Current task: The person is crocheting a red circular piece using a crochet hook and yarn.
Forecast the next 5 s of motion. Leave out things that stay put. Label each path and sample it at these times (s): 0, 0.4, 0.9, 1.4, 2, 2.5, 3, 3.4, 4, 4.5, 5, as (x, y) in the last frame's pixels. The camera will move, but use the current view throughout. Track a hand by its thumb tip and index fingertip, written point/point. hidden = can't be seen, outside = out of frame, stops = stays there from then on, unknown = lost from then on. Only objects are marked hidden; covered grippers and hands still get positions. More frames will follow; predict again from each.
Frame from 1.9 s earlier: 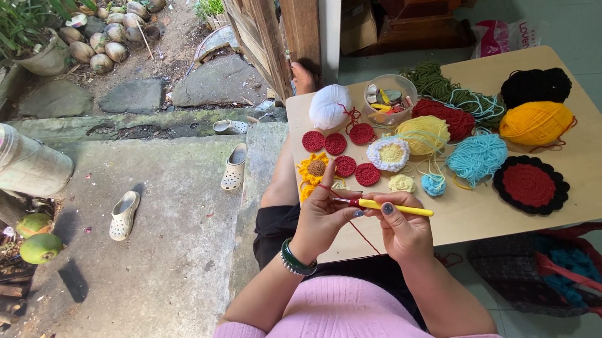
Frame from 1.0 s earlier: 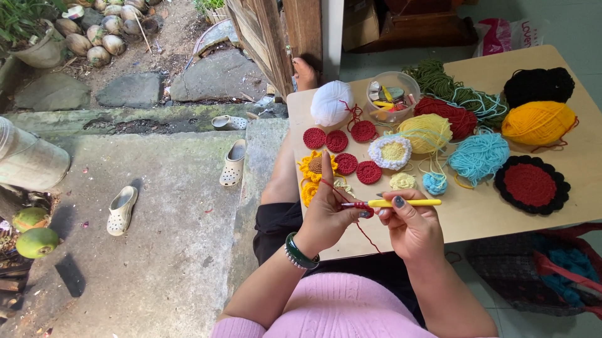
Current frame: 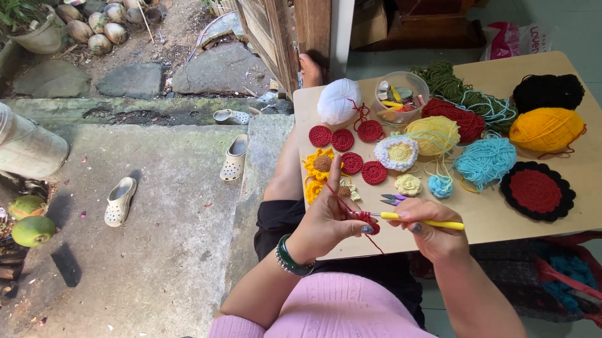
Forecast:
yellow-handled crochet hook: (412, 220) (423, 225) (426, 224) (389, 211) (383, 214) (403, 217) (416, 222) (423, 226) (427, 238) (407, 233) (397, 233)
small red crochet piece with trailing yarn: (369, 224) (368, 231) (366, 239) (364, 208) (366, 202) (365, 219) (361, 223) (362, 233) (361, 239) (365, 223) (362, 220)
left hand: (370, 231)/(337, 160) (372, 244)/(350, 166) (366, 242)/(357, 169) (368, 217)/(327, 161) (362, 202)/(309, 161) (368, 229)/(340, 164) (365, 235)/(349, 168) (365, 245)/(358, 172) (362, 248)/(365, 178) (375, 232)/(352, 163) (372, 226)/(331, 158)
right hand: (413, 226)/(402, 219) (423, 231)/(413, 227) (430, 229)/(417, 223) (399, 209)/(387, 202) (385, 213)/(379, 204) (400, 223)/(391, 214) (415, 229)/(405, 224) (424, 233)/(413, 230) (430, 247)/(417, 243) (408, 239)/(403, 232) (398, 232)/(393, 226)

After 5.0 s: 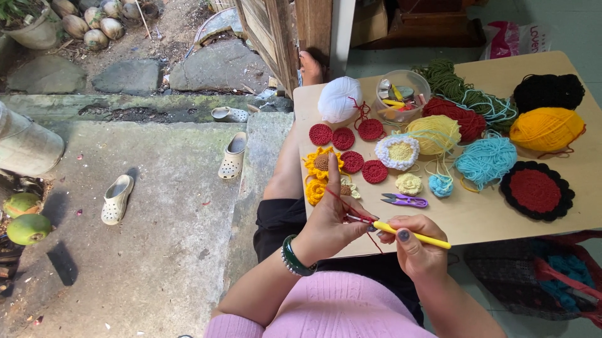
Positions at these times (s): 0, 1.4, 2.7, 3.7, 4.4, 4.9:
yellow-handled crochet hook: (398, 232) (429, 237) (394, 214) (398, 214) (396, 214) (392, 216)
small red crochet piece with trailing yarn: (363, 219) (365, 236) (371, 216) (370, 216) (371, 218) (368, 215)
left hand: (373, 226)/(332, 157) (368, 246)/(352, 166) (371, 229)/(358, 170) (368, 215)/(372, 184) (337, 190)/(356, 194) (358, 213)/(351, 183)
right hand: (400, 231)/(394, 225) (433, 248)/(418, 241) (399, 215)/(392, 207) (405, 215)/(397, 208) (402, 215)/(396, 207) (395, 216)/(390, 208)

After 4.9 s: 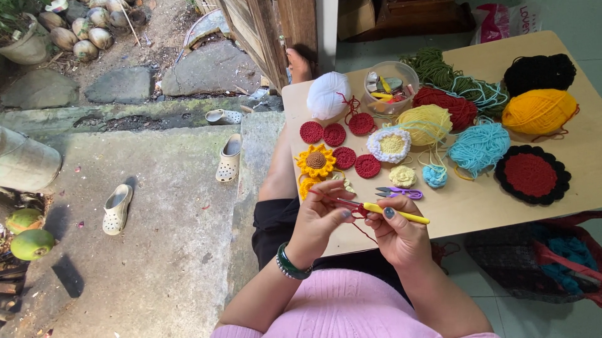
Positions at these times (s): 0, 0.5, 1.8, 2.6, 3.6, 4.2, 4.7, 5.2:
yellow-handled crochet hook: (385, 211) (396, 198) (393, 198) (401, 205) (414, 215) (382, 235) (424, 236) (408, 217)
small red crochet piece with trailing yarn: (360, 211) (371, 199) (366, 194) (371, 198) (359, 213) stops
left hand: (350, 211)/(341, 180) (346, 208)/(352, 182) (363, 203)/(356, 169) (371, 211)/(370, 189) (353, 214)/(352, 181) (362, 216)/(364, 185) (347, 209)/(361, 184) (363, 214)/(367, 179)
right hand: (388, 211)/(383, 203) (399, 198)/(392, 189) (394, 198)/(390, 189) (400, 202)/(400, 199) (401, 211)/(396, 212) (372, 238)/(375, 232) (408, 237)/(403, 234) (404, 216)/(401, 214)

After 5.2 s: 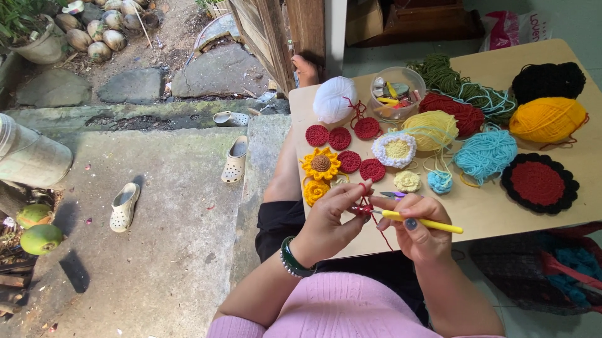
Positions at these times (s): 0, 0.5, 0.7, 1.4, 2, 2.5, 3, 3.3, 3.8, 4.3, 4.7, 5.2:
yellow-handled crochet hook: (412, 220) (408, 204) (413, 201) (401, 206) (396, 202) (395, 203) (393, 205) (390, 205) (378, 211) (409, 216) (423, 225) (423, 222)
small red crochet piece with trailing yarn: (364, 211) (371, 204) (376, 204) (368, 204) (370, 203) (365, 204) (365, 203) (360, 198) (359, 193) (361, 214) (363, 225) (364, 229)
left hand: (367, 216)/(372, 181) (367, 221)/(360, 174) (366, 219)/(366, 174) (363, 212)/(359, 172) (370, 212)/(363, 179) (369, 211)/(359, 173) (367, 212)/(350, 167) (364, 208)/(341, 165) (353, 200)/(329, 175) (362, 217)/(347, 170) (361, 230)/(356, 180) (360, 228)/(365, 185)
right hand: (409, 219)/(405, 217) (406, 203)/(403, 201) (412, 200)/(407, 198) (400, 205)/(396, 203) (403, 199)/(394, 195) (398, 200)/(391, 194) (398, 203)/(391, 197) (392, 203)/(388, 196) (382, 212)/(378, 201) (407, 220)/(399, 214) (419, 231)/(412, 226) (425, 226)/(416, 221)

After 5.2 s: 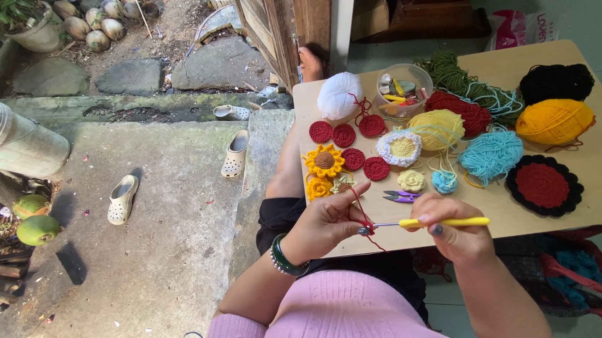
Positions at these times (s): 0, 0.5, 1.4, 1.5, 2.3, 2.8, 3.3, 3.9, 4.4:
yellow-handled crochet hook: (429, 223) (397, 209) (403, 220) (409, 224) (428, 236) (424, 236) (408, 245) (430, 247) (427, 252)
small red crochet piece with trailing yarn: (368, 228) (367, 207) (368, 217) (369, 219) (365, 233) (366, 234) (365, 231) (359, 244) (360, 243)
left hand: (364, 227)/(370, 184) (366, 212)/(351, 165) (366, 220)/(352, 171) (366, 223)/(354, 175) (364, 236)/(370, 224) (365, 241)/(359, 238) (367, 240)/(370, 199) (359, 248)/(368, 195) (361, 250)/(370, 192)
right hand: (432, 228)/(422, 222) (405, 207)/(396, 201) (400, 226)/(393, 217) (403, 230)/(397, 220) (431, 243)/(418, 240) (421, 245)/(412, 235) (405, 252)/(402, 244) (436, 257)/(420, 251) (429, 261)/(418, 255)

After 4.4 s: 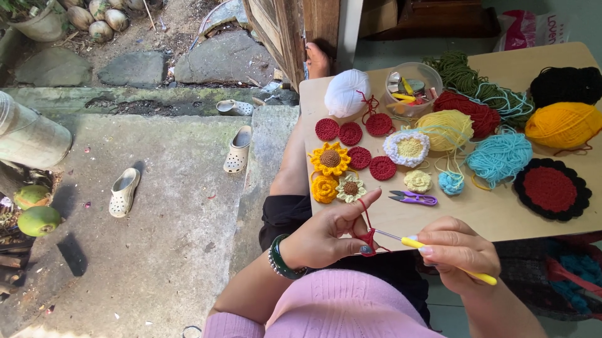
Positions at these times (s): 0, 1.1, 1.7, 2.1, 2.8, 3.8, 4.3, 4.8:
yellow-handled crochet hook: (435, 253) (402, 221) (403, 219) (408, 219) (393, 210) (387, 209) (400, 211) (399, 213)
small red crochet piece with trailing yarn: (367, 242) (376, 222) (379, 223) (370, 224) (369, 211) (367, 210) (368, 207) (372, 219)
left hand: (367, 249)/(377, 191) (382, 232)/(373, 170) (382, 232)/(370, 174) (365, 231)/(364, 178) (362, 225)/(360, 177) (362, 224)/(351, 169) (358, 213)/(340, 164) (362, 221)/(345, 166)
right hand: (437, 262)/(426, 255) (410, 222)/(401, 217) (410, 215)/(402, 212) (414, 215)/(407, 213) (399, 206)/(391, 201) (393, 206)/(386, 199) (404, 209)/(399, 203) (403, 206)/(394, 204)

